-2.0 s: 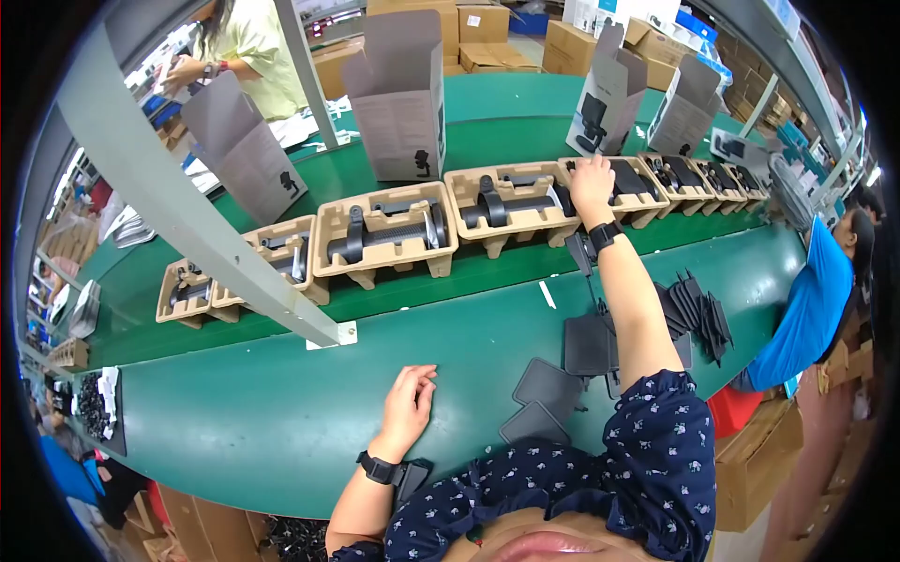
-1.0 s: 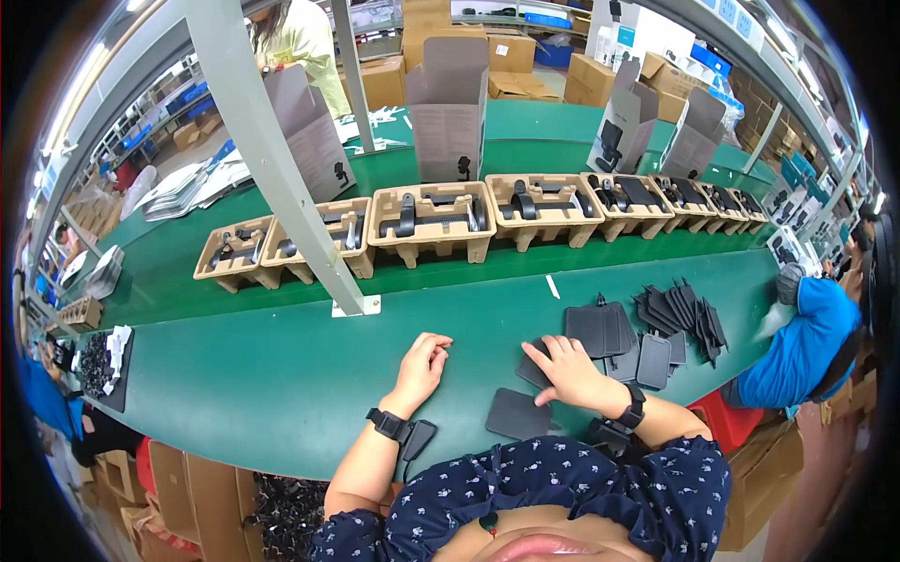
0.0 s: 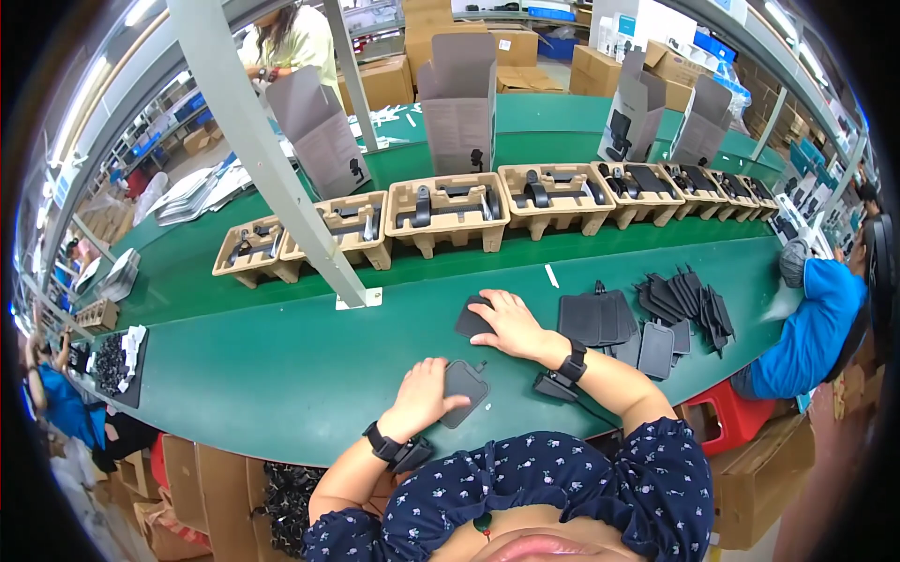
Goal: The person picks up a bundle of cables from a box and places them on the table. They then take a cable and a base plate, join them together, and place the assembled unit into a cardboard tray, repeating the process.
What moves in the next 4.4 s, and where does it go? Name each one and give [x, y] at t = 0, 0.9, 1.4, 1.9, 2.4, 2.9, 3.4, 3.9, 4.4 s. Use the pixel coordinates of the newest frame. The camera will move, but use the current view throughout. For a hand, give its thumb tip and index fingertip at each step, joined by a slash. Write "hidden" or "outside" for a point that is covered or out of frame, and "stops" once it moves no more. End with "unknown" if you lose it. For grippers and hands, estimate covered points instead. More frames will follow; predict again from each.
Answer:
black square base plate: [461, 392] [435, 326] [556, 174] [579, 176] [597, 157] hidden hidden hidden hidden
black square base plate: [478, 318] [456, 325] [444, 329] stops
left hand: [466, 404]/[446, 362] [438, 337]/[446, 326] [389, 347]/[388, 338] [236, 475]/[232, 473] [301, 550]/[305, 557] [328, 485]/[318, 498] [327, 472]/[317, 488] [331, 471]/[318, 484] [332, 470]/[317, 478]
right hand: [477, 341]/[476, 307] [456, 326]/[458, 318] [566, 184]/[577, 181] [583, 167]/[593, 163] [570, 172]/[574, 158] [301, 352]/[282, 360] [287, 405]/[276, 410] [283, 407]/[273, 409] [279, 405]/[269, 409]

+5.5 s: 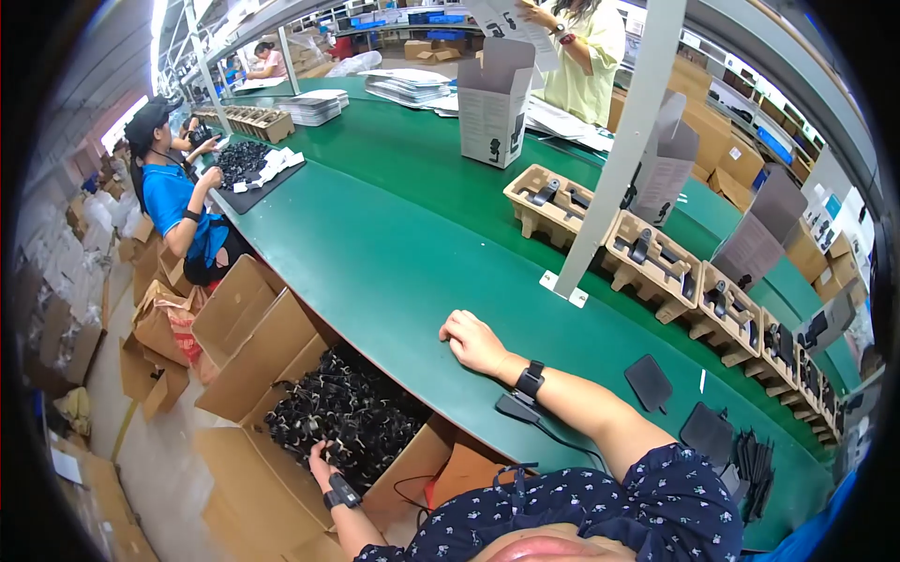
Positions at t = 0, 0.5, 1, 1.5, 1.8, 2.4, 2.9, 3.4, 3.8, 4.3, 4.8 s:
bunch of black cables: [326, 443] [271, 367] [472, 302] [479, 291] stops
coiled black cable: hidden hidden hidden hidden [484, 279] [640, 294] [680, 376] [645, 370] [637, 375] [753, 328] [775, 319]
left hand: [324, 440]/[327, 438] [268, 347]/[258, 340] [473, 285]/[471, 274] [453, 298]/[441, 268] [464, 327]/[464, 309] [627, 317]/[623, 284] [689, 382]/[690, 386] [648, 362]/[651, 362] [650, 375]/[657, 360] [572, 336]/[582, 312] [539, 324]/[552, 314]
right hand: [458, 338]/[451, 337] [453, 334]/[446, 334] [547, 309]/[537, 304] [548, 289]/[536, 279] [499, 285]/[492, 276] [644, 293]/[649, 280] [691, 350]/[697, 333] [653, 391]/[661, 358] [639, 383]/[664, 338] [748, 343]/[750, 340] [774, 320]/[775, 327]

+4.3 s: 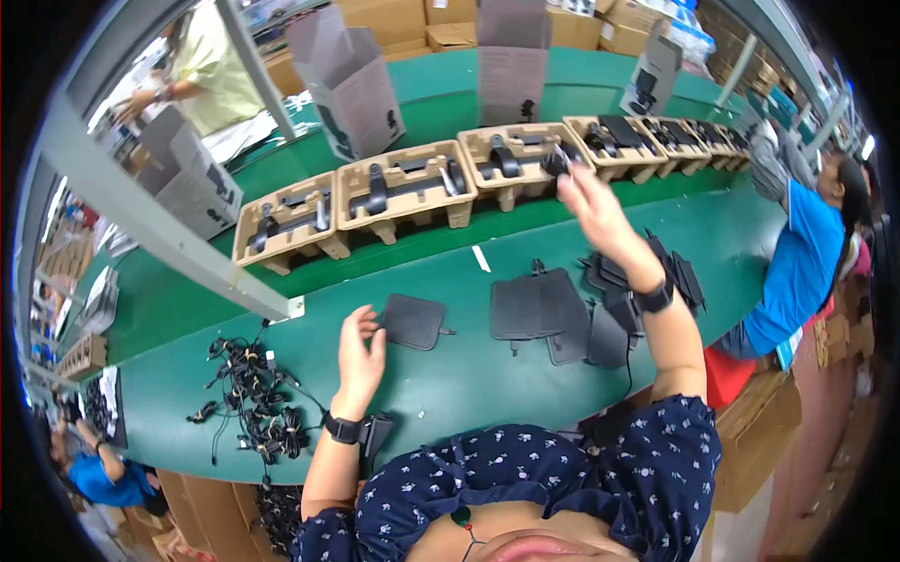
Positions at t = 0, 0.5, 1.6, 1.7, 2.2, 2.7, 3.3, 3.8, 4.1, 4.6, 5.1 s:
black square base plate: [412, 322] [412, 322] [412, 322] [412, 322] [412, 322] [412, 322] [412, 322] [345, 347] [369, 307] [576, 127] hidden
coiled black cable: [555, 163] [586, 122] [574, 127] [577, 126] [584, 130] hidden hidden hidden hidden hidden hidden
coiled black cable: hidden hidden hidden hidden hidden hidden hidden hidden [219, 378] [242, 341] [292, 351]
left hand: [383, 333]/[370, 308] [351, 347]/[351, 331] [327, 351]/[333, 341] [327, 350]/[331, 340] [320, 352]/[325, 341] [311, 355]/[316, 345] [313, 348]/[317, 339] [290, 357]/[286, 341] [233, 385]/[217, 380] [235, 371]/[228, 356] [319, 353]/[310, 339]
right hand: [562, 184]/[563, 175] [586, 125]/[594, 128] [574, 131]/[582, 128] [576, 130]/[583, 126] [582, 132]/[584, 122] [579, 123]/[587, 121] [566, 106]/[572, 95] [375, 356]/[358, 305] [385, 291]/[388, 266] [587, 111]/[601, 107] [550, 135]/[547, 122]

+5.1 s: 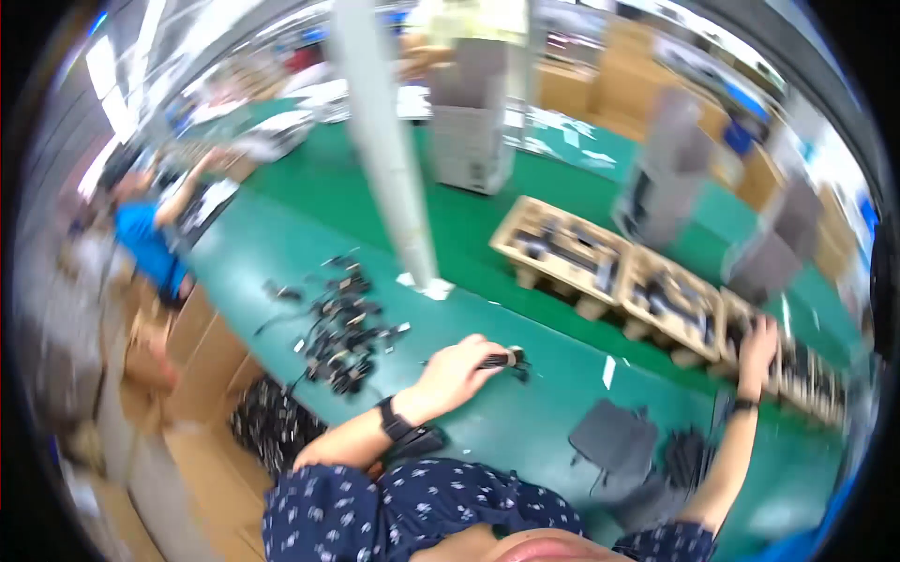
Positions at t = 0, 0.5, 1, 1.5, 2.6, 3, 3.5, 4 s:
black square base plate: [602, 433] [602, 433] [602, 433] [602, 433] [602, 433] [602, 433] [602, 433] [574, 404]
coiled black cable: [503, 361] [554, 336] [474, 426] [777, 318] [740, 307] [738, 309] [741, 316] hidden
left hand: [504, 369]/[509, 353] [515, 348]/[517, 309] [515, 400]/[505, 431] [476, 374]/[482, 369] [452, 362]/[457, 362] [444, 362]/[449, 361] [453, 357]/[460, 356] [447, 369]/[455, 365]
right hand: [757, 332]/[762, 319] [559, 345]/[559, 318] [504, 434]/[480, 386] [768, 322]/[774, 315] [736, 313]/[738, 307] [733, 315]/[734, 315] [687, 345]/[690, 326] [566, 433]/[587, 380]

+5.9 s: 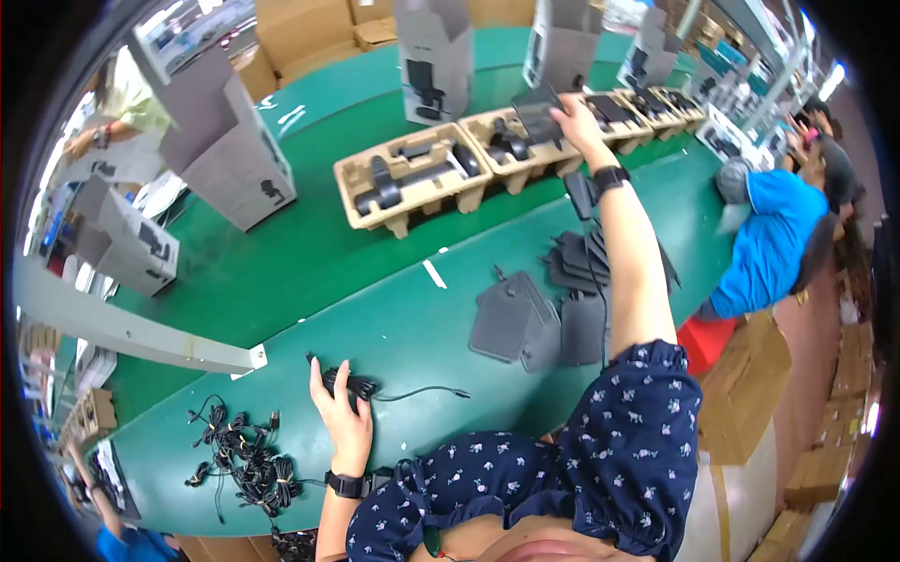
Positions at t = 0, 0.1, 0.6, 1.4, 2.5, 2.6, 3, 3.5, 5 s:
black square base plate: [539, 115] [553, 126] [560, 131] stops
black square base plate: [499, 327] [499, 327] [499, 327] [499, 327] [499, 327] [499, 327] [499, 327] [499, 327] [522, 139]
coiled black cable: [352, 385] [357, 381] [379, 360] [343, 341] [525, 126] [523, 124] [513, 127] [524, 139] hidden
left hand: [357, 400]/[347, 365] [360, 395]/[349, 365] [366, 367]/[364, 354] [402, 402]/[414, 404] [362, 494]/[381, 487] [353, 506]/[371, 499] [380, 552]/[378, 530] [392, 556]/[389, 537] [247, 431]/[236, 415]
right hand: [549, 110]/[559, 97] [563, 114]/[571, 101] [460, 204]/[442, 181] [337, 362]/[323, 351] [520, 126]/[534, 129] [512, 125]/[526, 126] [520, 126]/[523, 119] [521, 135]/[523, 122] [515, 113]/[518, 106]

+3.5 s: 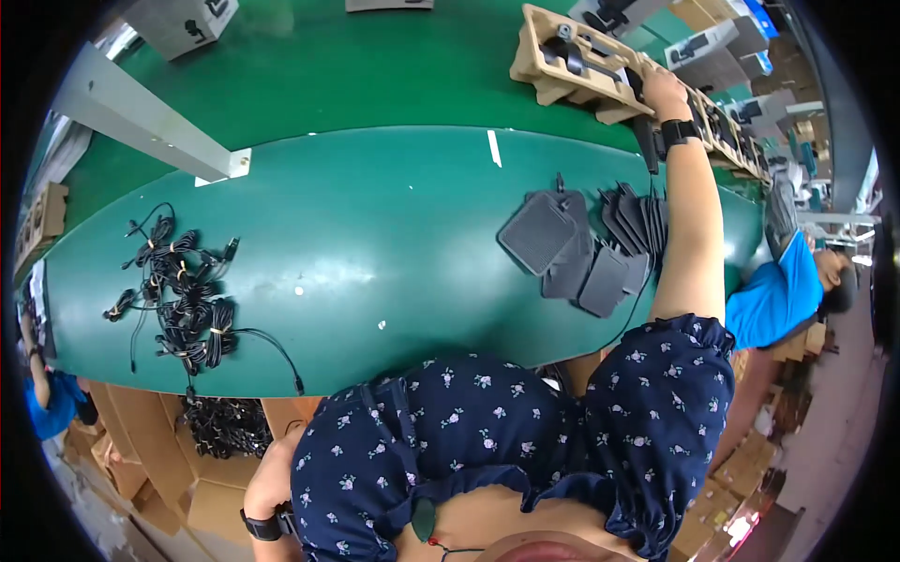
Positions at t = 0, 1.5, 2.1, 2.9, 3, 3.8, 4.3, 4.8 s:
black square base plate: [536, 233] [653, 86] [629, 71] [643, 76] [643, 76] [643, 76] [643, 76] hidden
coiled black cable: hidden [183, 249] [179, 249] [352, 205] [334, 205] [347, 314] [526, 90] [623, 58]
left hand: [332, 471]/[330, 443] [185, 261]/[178, 239] [187, 252]/[176, 235] [351, 269]/[316, 190] [378, 271]/[347, 189] [369, 253]/[381, 247] [373, 238]/[380, 214] [350, 240]/[362, 230]
right hand: [641, 80]/[649, 71] [669, 63]/[673, 60] [621, 54]/[625, 45] [388, 122]/[366, 126] [381, 112]/[359, 113] [357, 318]/[304, 276] [552, 114]/[540, 84] [632, 62]/[627, 55]

